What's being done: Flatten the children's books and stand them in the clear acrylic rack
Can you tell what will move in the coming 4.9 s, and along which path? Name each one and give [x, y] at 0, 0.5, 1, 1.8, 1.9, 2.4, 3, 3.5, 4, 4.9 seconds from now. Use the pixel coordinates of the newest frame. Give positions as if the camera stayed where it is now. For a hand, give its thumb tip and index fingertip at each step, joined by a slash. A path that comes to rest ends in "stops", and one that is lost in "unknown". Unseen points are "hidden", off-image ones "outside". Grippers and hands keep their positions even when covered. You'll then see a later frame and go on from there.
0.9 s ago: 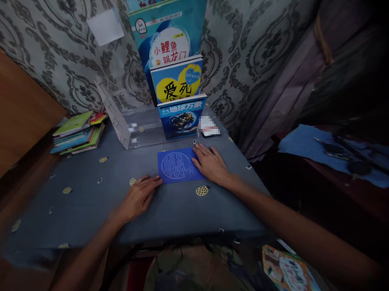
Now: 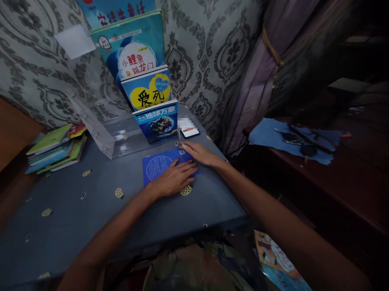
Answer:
thin dark blue booklet: [170, 169] [170, 169] [170, 169] [168, 169] [168, 170] [188, 177] [187, 180] [184, 182] [189, 187] [197, 195]
left hand: [194, 179]/[200, 170] [176, 180]/[180, 168] [164, 167]/[160, 153] [163, 166]/[154, 161] [163, 166]/[153, 163] [178, 182]/[166, 185] [174, 166]/[171, 156] [164, 158]/[163, 151] [164, 157]/[161, 152] [178, 177]/[170, 168]
right hand: [181, 145]/[176, 145] [180, 151]/[175, 147] [181, 154]/[174, 149] [182, 154]/[177, 149] [182, 155]/[177, 150] [183, 152]/[183, 150] [175, 159]/[175, 152] [171, 162]/[172, 154] [172, 161]/[172, 152] [175, 157]/[172, 153]

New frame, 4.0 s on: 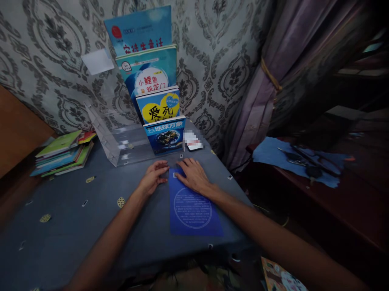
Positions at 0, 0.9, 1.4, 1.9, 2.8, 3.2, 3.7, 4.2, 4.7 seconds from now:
thin dark blue booklet: [192, 201] [200, 210] [178, 184] [171, 164] [180, 184] stops
left hand: [169, 169]/[166, 163] [182, 190]/[173, 180] [162, 163]/[156, 166] [148, 153]/[144, 154] [163, 174]/[165, 171] [168, 177]/[167, 172] [168, 178]/[168, 170] [168, 178]/[167, 172] [171, 180]/[176, 174]
right hand: [176, 173]/[176, 164] [180, 169]/[177, 165] [183, 163]/[185, 153] [182, 162]/[182, 163] [185, 171]/[177, 168] [193, 167]/[178, 165] [172, 173]/[160, 165] [180, 167]/[174, 161] [183, 163]/[174, 159]

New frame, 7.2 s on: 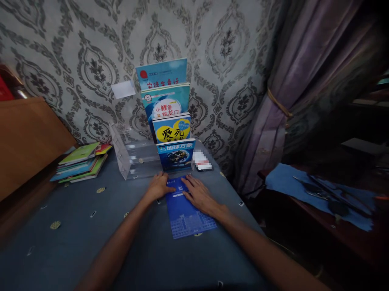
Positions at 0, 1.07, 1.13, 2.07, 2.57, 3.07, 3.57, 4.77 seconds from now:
thin dark blue booklet: [187, 206] [176, 178] [176, 170] [174, 160] [176, 154] stops
left hand: [174, 189]/[168, 181] [162, 172]/[162, 168] [162, 167]/[162, 163] unknown
right hand: [183, 191]/[180, 179] [188, 175]/[189, 177] [189, 171]/[189, 172] [190, 157]/[187, 156] [192, 153]/[194, 146] [191, 153]/[188, 150] [191, 154]/[189, 153] [192, 152]/[190, 153]

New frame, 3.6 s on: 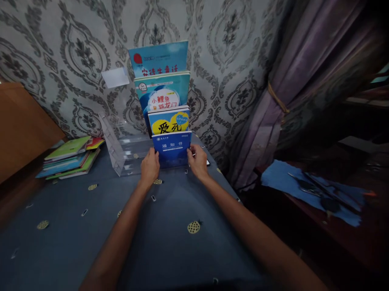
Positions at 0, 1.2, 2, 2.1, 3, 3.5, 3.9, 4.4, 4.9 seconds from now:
left hand: [156, 153]/[157, 154] [156, 152]/[158, 154] [157, 155]/[158, 154] [158, 156]/[158, 154] [85, 160]/[87, 158] [76, 156]/[80, 152] [73, 157]/[76, 154] [71, 155]/[74, 152] [72, 159]/[75, 157]
right hand: [188, 150]/[186, 149] [189, 148]/[187, 149] [188, 157]/[188, 155] [182, 163]/[182, 164] [144, 202]/[145, 207] stops

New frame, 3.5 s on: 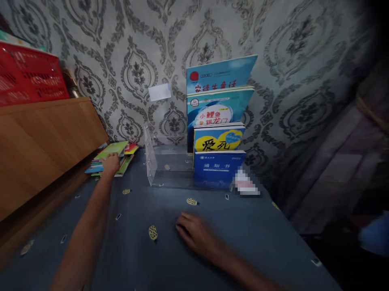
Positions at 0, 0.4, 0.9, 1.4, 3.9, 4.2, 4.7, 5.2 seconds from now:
lime green book: [112, 150] [112, 150] [112, 150] [114, 152] hidden hidden [114, 181] [117, 195]

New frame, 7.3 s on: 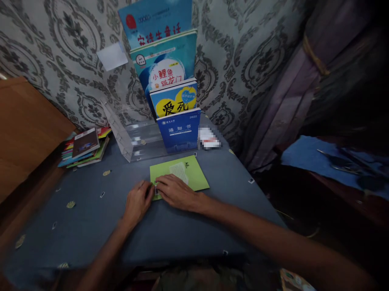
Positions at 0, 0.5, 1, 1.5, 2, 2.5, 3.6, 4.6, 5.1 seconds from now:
lime green book: [178, 176] [177, 176] [178, 181] [184, 197] [182, 197] [185, 197] [180, 190] [165, 182] [167, 181]
left hand: [153, 187]/[153, 190] [156, 173]/[157, 174] [158, 170]/[160, 168] [167, 198]/[168, 191] [173, 185]/[176, 180] [173, 182]/[177, 176] [172, 164]/[175, 163] [183, 187]/[180, 184] [184, 182]/[180, 186]
right hand: [159, 191]/[156, 191] [167, 179]/[165, 170] [186, 173]/[185, 164] [202, 201]/[203, 192] [189, 189]/[181, 186] [178, 175]/[174, 166] [186, 166]/[185, 166] [191, 159]/[185, 158] [194, 155]/[190, 155]

